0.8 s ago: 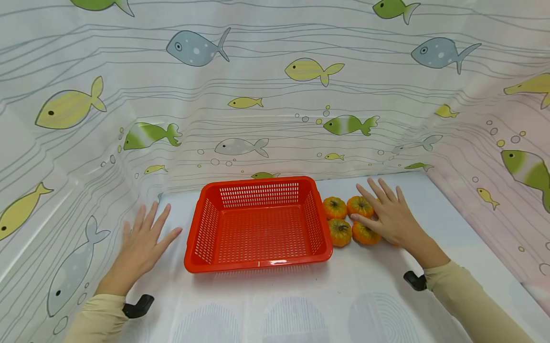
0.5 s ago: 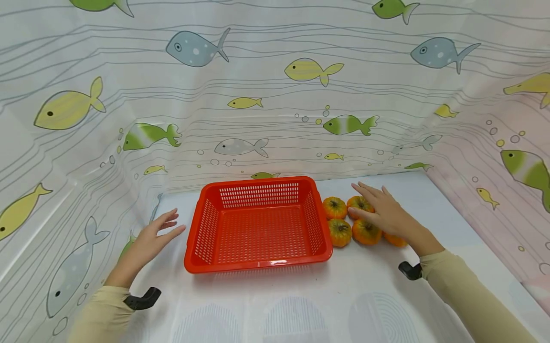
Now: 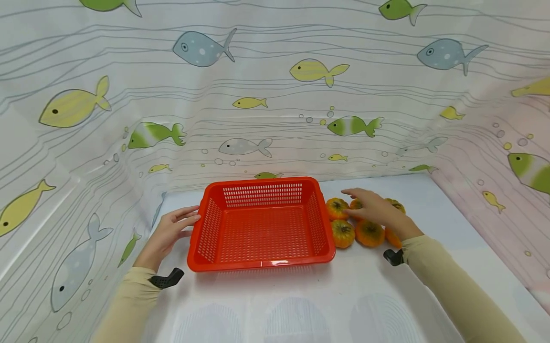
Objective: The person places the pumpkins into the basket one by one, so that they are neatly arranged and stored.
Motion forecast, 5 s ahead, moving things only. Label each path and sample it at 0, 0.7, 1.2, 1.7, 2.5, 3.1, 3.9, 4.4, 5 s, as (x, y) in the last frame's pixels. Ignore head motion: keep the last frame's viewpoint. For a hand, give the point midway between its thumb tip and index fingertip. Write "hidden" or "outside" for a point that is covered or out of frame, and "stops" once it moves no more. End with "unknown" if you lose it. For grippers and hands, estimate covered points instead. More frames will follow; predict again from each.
small orange pumpkin: (337, 209) (336, 209) (336, 209) (336, 206) (343, 197) (334, 190) (290, 189) (273, 195) (252, 200)
right hand: (337, 203) (332, 210) (328, 209) (328, 207) (337, 196) (329, 188) (285, 188) (266, 196) (245, 202)

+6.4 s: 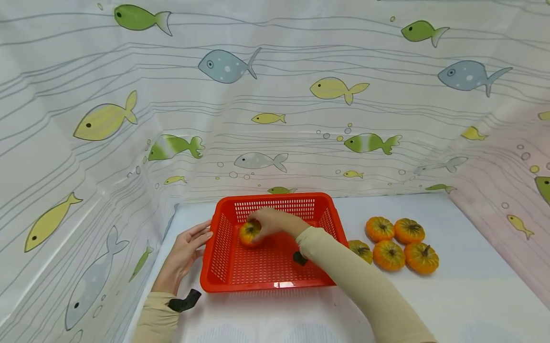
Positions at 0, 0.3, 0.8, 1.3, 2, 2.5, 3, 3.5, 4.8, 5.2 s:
right hand: (244, 234) (244, 234) (245, 228) (265, 211) (316, 193) (343, 202) (361, 214) (370, 224) stops

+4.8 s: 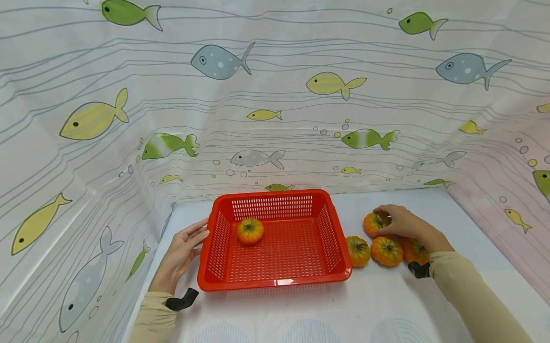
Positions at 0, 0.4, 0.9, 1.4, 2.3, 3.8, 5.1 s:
small orange pumpkin: (376, 224) (375, 224) (375, 219) (373, 210) (357, 202) (305, 207) (280, 225)
right hand: (368, 224) (368, 223) (367, 218) (365, 209) (349, 201) (297, 210) (270, 227)

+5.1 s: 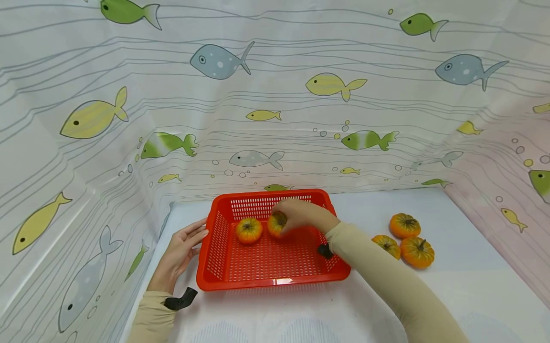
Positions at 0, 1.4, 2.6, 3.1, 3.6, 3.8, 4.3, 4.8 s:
right hand: (269, 226) (263, 228) (270, 219) (283, 210) (301, 206) (310, 205) (335, 199) (358, 204)

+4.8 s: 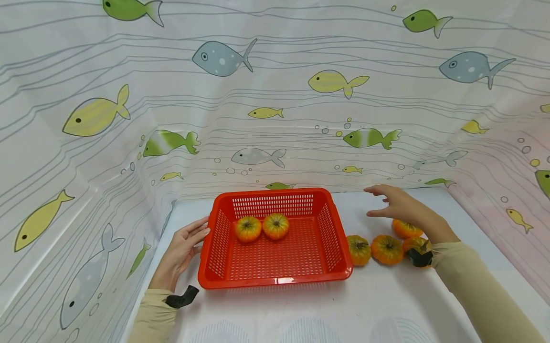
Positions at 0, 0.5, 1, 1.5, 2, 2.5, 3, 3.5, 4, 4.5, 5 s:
small orange pumpkin: (407, 227) (407, 227) (407, 227) (406, 226) (406, 225) (405, 224) (405, 220) (397, 214) (385, 210) (370, 206) (351, 203)
right hand: (360, 203) (382, 210) (400, 218) (401, 222) (401, 223) (401, 221) (400, 216) (391, 212) (378, 207) (363, 205) (344, 201)

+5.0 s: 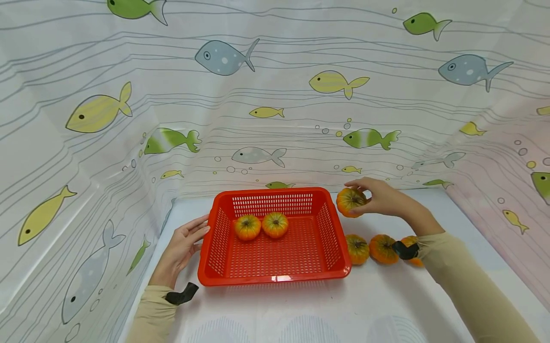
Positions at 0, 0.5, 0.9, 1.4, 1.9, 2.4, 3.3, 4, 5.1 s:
small orange pumpkin: (352, 202) (333, 201) (321, 203) (308, 208) (302, 217) (302, 224) stops
right hand: (344, 201) (325, 202) (312, 203) (297, 208) (290, 216) (291, 217) (292, 223) (291, 217) (313, 201)

